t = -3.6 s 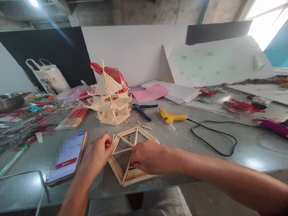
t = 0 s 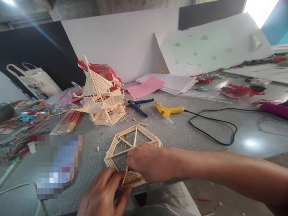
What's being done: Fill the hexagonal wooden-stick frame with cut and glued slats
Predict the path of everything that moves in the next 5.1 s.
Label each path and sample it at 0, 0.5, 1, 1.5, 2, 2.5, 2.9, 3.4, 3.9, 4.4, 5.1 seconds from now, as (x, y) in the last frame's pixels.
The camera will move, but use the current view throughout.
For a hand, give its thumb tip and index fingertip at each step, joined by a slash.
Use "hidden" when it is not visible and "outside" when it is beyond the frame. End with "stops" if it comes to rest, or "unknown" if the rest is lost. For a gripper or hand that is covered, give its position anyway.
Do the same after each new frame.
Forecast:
right hand: (139, 170)/(136, 171) (139, 155)/(137, 160) (142, 170)/(144, 172) (140, 143)/(136, 148) (140, 129)/(143, 132) (141, 125)/(143, 128) (141, 130)/(138, 134) (141, 127)/(140, 131) (140, 133)/(140, 137) (143, 134)/(138, 135) (135, 146)/(139, 140)

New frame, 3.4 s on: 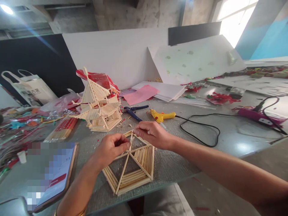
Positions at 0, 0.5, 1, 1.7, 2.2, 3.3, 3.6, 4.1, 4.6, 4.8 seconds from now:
short wooden stick piece: (132, 136) (131, 138) (132, 139) (129, 137) hidden (128, 155) (129, 155) hidden hidden hidden
left hand: (131, 144)/(128, 147) (132, 147)/(130, 149) (133, 147)/(130, 150) (132, 142)/(130, 144) (120, 134)/(119, 135) (125, 160)/(128, 164) (126, 168)/(128, 175) (123, 169)/(129, 175) (124, 169)/(128, 175) (129, 164)/(133, 167)
right hand: (136, 132)/(135, 136) (135, 137)/(135, 141) (138, 138)/(133, 140) (130, 149)/(134, 144) (138, 162)/(138, 167) (137, 168)/(138, 172) (136, 169)/(136, 173) (145, 163)/(144, 167) (145, 164)/(144, 170) (144, 161)/(143, 166)

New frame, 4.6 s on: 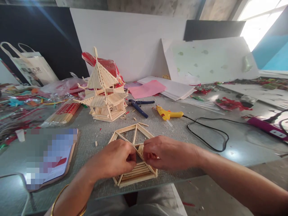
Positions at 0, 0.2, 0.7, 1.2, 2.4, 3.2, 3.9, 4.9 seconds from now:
blue-handled cutting pliers: (139, 105) (139, 105) (139, 105) (139, 105) (155, 111) (156, 136) stops
left hand: (129, 162)/(133, 169) (135, 158)/(139, 161) (142, 151)/(143, 154) (140, 142)/(139, 146) (128, 124)/(129, 126) (127, 123)/(125, 123) stops
right hand: (152, 161)/(151, 166) (152, 157)/(150, 161) (152, 149)/(150, 152) (151, 129)/(151, 129) (165, 120)/(164, 120) (159, 144)/(162, 143) (159, 143)/(162, 142) (158, 144)/(160, 145)

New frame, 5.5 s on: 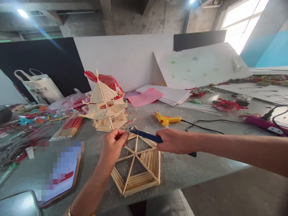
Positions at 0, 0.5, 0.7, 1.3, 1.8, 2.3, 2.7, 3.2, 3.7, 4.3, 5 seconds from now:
blue-handled cutting pliers: (156, 139) (152, 131) (142, 122) (140, 117) (148, 131) (146, 132) (145, 131) (145, 130) (141, 118) (140, 116) (139, 116)
short wooden stick piece: (128, 132) (127, 127) (127, 127) (128, 125) (126, 123) hidden hidden hidden (133, 131) (143, 170) hidden
left hand: (129, 134)/(128, 137) (129, 130)/(128, 132) (130, 126)/(128, 128) (129, 128)/(127, 129) (127, 125)/(124, 125) (125, 124)/(124, 125) (125, 124)/(124, 125) (125, 124)/(123, 125) (133, 133)/(131, 134) (141, 171)/(141, 173) (139, 170)/(142, 174)
right hand: (160, 147)/(163, 147) (155, 138)/(158, 138) (147, 129)/(151, 130) (137, 123)/(144, 124) (142, 137)/(151, 143) (141, 138)/(151, 144) (140, 137)/(151, 144) (141, 136)/(152, 141) (138, 122)/(145, 122) (135, 121)/(143, 116) (134, 121)/(142, 116)

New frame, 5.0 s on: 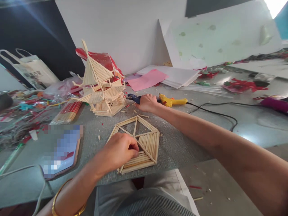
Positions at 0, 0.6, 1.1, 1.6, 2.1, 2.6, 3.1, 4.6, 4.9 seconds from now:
blue-handled cutting pliers: (139, 100) (139, 101) (139, 101) (143, 90) (153, 118) (149, 122) (148, 125) (150, 109) (151, 111)
left hand: (137, 152)/(140, 155) (138, 153)/(141, 156) (138, 154)/(139, 158) (137, 143)/(137, 146) (121, 123)/(119, 123) (122, 124)/(120, 125) (123, 124)/(121, 125) (121, 100)/(122, 102) (122, 102)/(123, 104)
right hand: (134, 105)/(143, 100) (133, 106)/(142, 100) (134, 106)/(142, 101) (140, 95)/(145, 96) (160, 126)/(158, 120) (157, 131)/(155, 126) (157, 132)/(156, 129) (137, 116)/(145, 119) (138, 115)/(148, 119)

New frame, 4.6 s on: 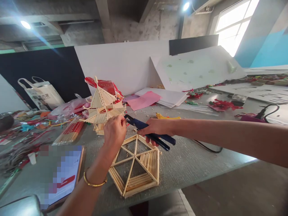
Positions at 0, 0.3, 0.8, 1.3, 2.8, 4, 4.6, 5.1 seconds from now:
blue-handled cutting pliers: (148, 128) (149, 130) (150, 131) (145, 126) (139, 124) (136, 126) stops
right hand: (137, 135)/(145, 137) (138, 134)/(146, 137) (138, 135)/(146, 138) (138, 132)/(146, 134) (141, 130)/(145, 126) (137, 132)/(141, 132) (137, 130)/(142, 130) (132, 131)/(143, 134)

